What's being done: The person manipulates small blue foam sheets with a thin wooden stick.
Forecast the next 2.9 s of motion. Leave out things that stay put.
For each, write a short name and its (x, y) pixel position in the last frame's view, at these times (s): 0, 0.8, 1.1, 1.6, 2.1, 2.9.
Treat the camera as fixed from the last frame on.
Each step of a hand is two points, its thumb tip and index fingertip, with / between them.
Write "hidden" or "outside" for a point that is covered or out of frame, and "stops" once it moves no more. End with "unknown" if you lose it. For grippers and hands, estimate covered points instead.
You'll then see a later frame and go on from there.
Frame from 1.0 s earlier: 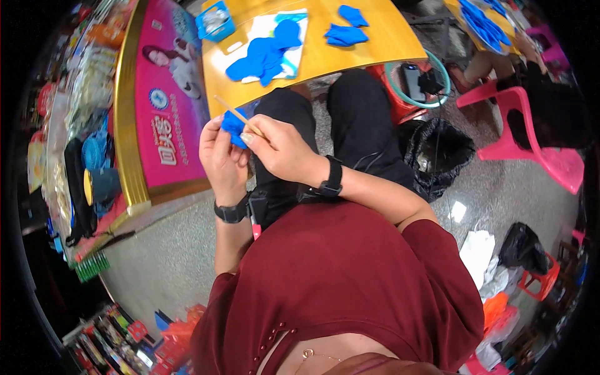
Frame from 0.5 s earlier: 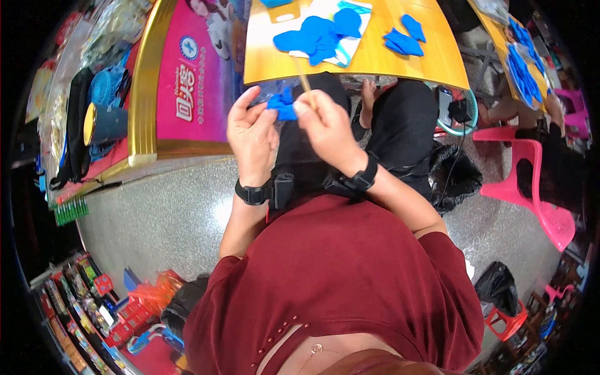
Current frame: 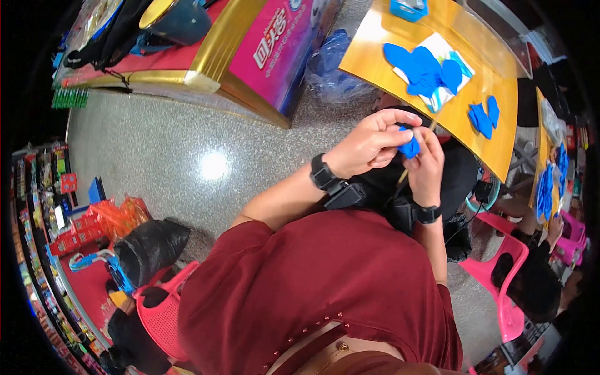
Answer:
small blue foam piece: (409, 144) (416, 145) (405, 139) (428, 128) (422, 100) (429, 106)
thin wooden stick: (418, 150) (438, 153) (435, 145) (447, 147) (439, 140) (430, 139)
left hand: (409, 137)/(421, 127) (407, 122)/(415, 121) (390, 105)/(397, 111) (426, 118)/(425, 115) (421, 84)/(422, 95) (431, 98)/(425, 112)
right hand: (419, 135)/(413, 132) (424, 147)/(423, 140) (414, 143)/(416, 148) (435, 140)/(430, 140) (434, 148)/(427, 149) (430, 145)/(419, 149)

